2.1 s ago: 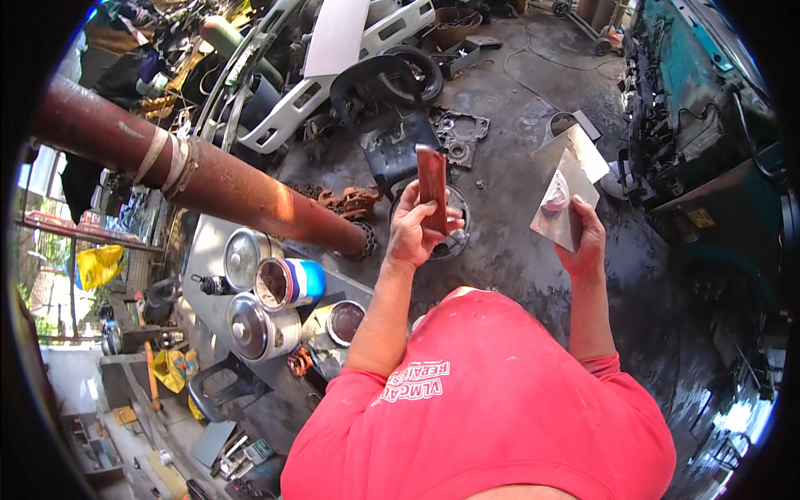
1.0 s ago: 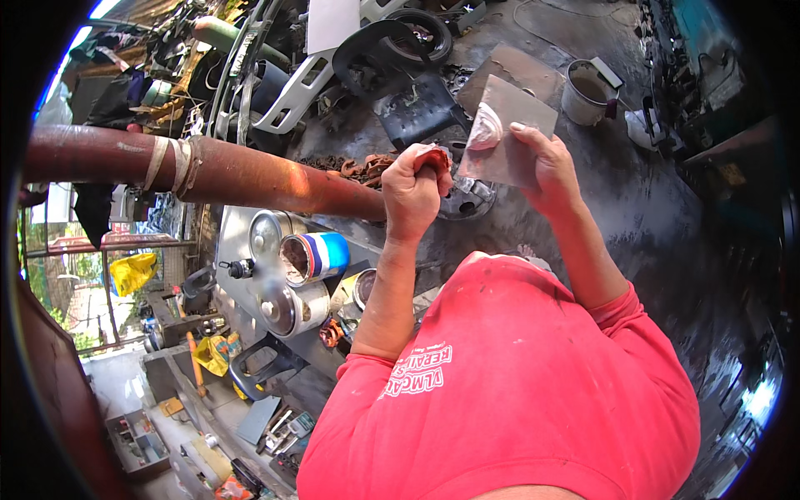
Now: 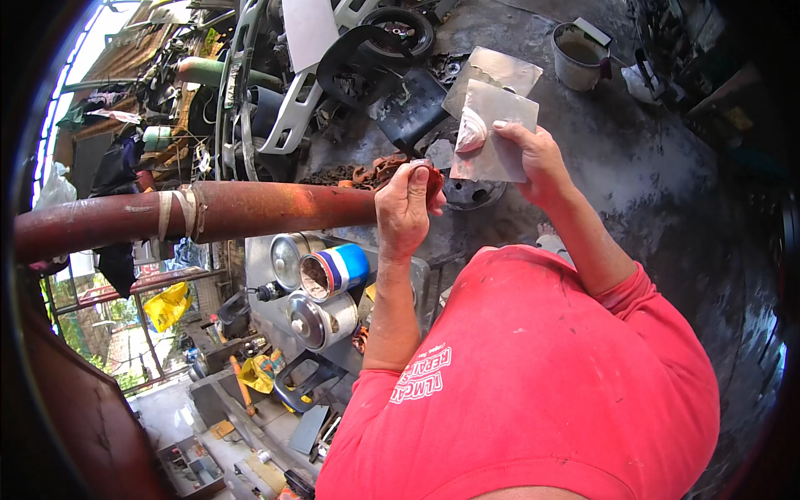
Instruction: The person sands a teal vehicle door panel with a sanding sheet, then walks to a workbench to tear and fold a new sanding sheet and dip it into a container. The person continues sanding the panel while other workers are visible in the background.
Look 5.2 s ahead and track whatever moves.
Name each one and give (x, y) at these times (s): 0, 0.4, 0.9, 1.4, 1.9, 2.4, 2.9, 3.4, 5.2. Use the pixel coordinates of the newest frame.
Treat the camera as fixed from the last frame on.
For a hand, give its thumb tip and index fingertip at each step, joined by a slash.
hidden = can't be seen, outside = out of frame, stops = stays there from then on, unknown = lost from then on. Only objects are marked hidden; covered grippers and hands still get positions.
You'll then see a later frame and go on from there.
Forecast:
metal mixing plate with pink putty: (495, 131) (488, 131) (482, 137) (488, 162) (450, 176) (480, 144) outside outside hidden
thin rectangular metal spreader: (496, 75) (487, 72) (477, 76) (460, 132) (421, 146) (452, 100) outside outside hidden
red hardener tube: (430, 182) (439, 179) (442, 179) (405, 277) (415, 330) hidden hidden hidden hidden
left hand: (423, 170)/(434, 171) (438, 175)/(439, 175) (438, 179)/(435, 182) (410, 283)/(400, 271) (415, 325)/(408, 309) (425, 117)/(440, 105) outside outside unknown
right hand: (500, 124)/(493, 123) (493, 123)/(485, 122) (485, 128)/(477, 126) (493, 148)/(480, 149) (450, 165)/(447, 167) (487, 128)/(483, 131) outside outside unknown

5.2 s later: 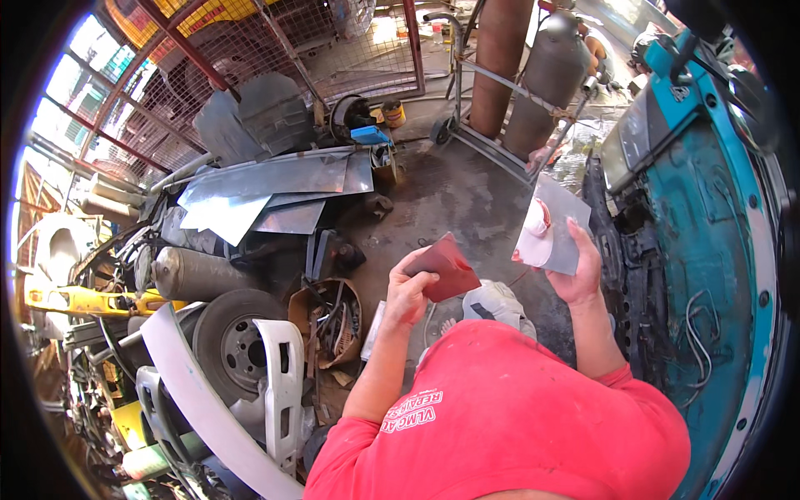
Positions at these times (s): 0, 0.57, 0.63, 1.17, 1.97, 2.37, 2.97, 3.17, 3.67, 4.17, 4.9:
metal mixing plate with pink putty: (552, 226) (478, 24) (471, 14) (447, 5) (450, 2) outside outside outside outside outside outside
thin rectangular metal spreader: (442, 269) (389, 92) (380, 76) (405, 4) outside outside outside outside outside outside outside
left hand: (435, 282)/(434, 254) (382, 96)/(383, 85) (374, 80)/(373, 70) (399, 4)/outside outside outside outside outside outside outside outside
right hand: (583, 227)/(560, 213) (490, 23)/(479, 20) (483, 13)/(474, 11) (453, 3)/(453, 6) (444, 1)/(452, 4) outside outside outside/(500, 0) outside outside outside

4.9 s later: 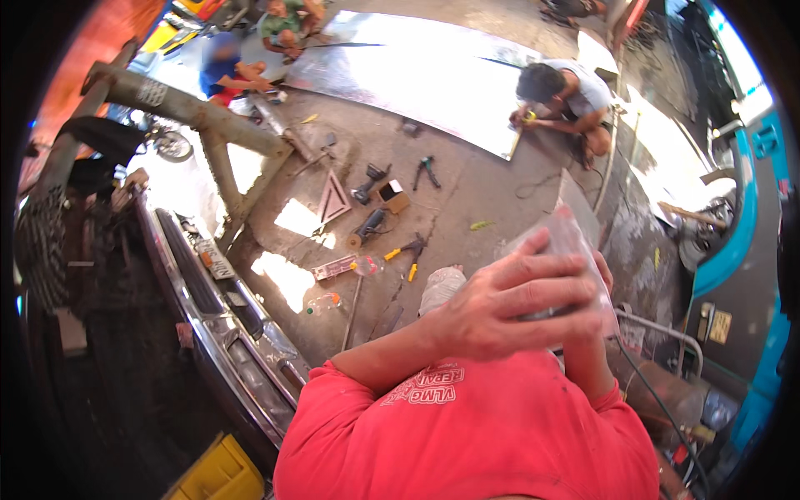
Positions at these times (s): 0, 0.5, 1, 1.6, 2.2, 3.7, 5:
metal mixing plate with pink putty: (579, 215) (593, 284) (555, 260) (547, 235) (574, 231) (550, 238) (540, 213)
thin rectangular metal spreader: (562, 269) (517, 245) (439, 265) (449, 225) (474, 246) (412, 186) (447, 197)
left hand: (546, 317)/(573, 309) (524, 264)/(561, 262) (458, 294)/(471, 290) (471, 255)/(493, 252) (474, 293)/(494, 284) (447, 214)/(465, 202) (452, 229)/(479, 215)
right hand: (580, 251)/(560, 242) (616, 282)/(601, 266) (569, 263)/(565, 254) (551, 245)/(560, 225) (581, 234)/(567, 224) (573, 224)/(555, 200) (569, 213)/(544, 200)

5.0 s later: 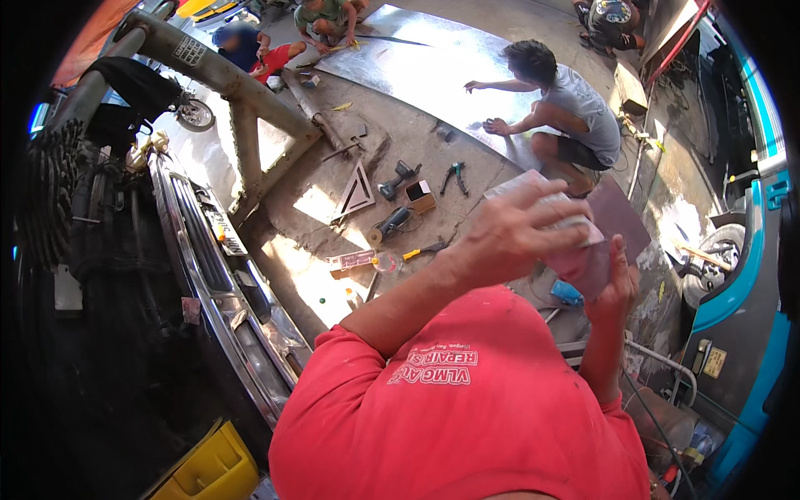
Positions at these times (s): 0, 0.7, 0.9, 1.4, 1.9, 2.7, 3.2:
metal mixing plate with pink putty: (602, 237) (602, 233) (623, 205) (598, 222) (599, 219) (588, 222) (584, 226)
thin rectangular metal spreader: (544, 211) (518, 233) (589, 258) (554, 228) (527, 222) (526, 211) (542, 211)
left hand: (542, 242)/(572, 233) (545, 268)/(562, 266) (571, 282)/(596, 282) (544, 252)/(571, 252) (548, 245)/(568, 245) (543, 235)/(568, 230) (522, 218)/(549, 215)
right hand: (627, 242)/(607, 227) (598, 246)/(621, 223) (632, 234)/(612, 219) (612, 227)/(598, 219) (614, 217)/(608, 207) (584, 244)/(601, 219) (608, 235)/(601, 223)

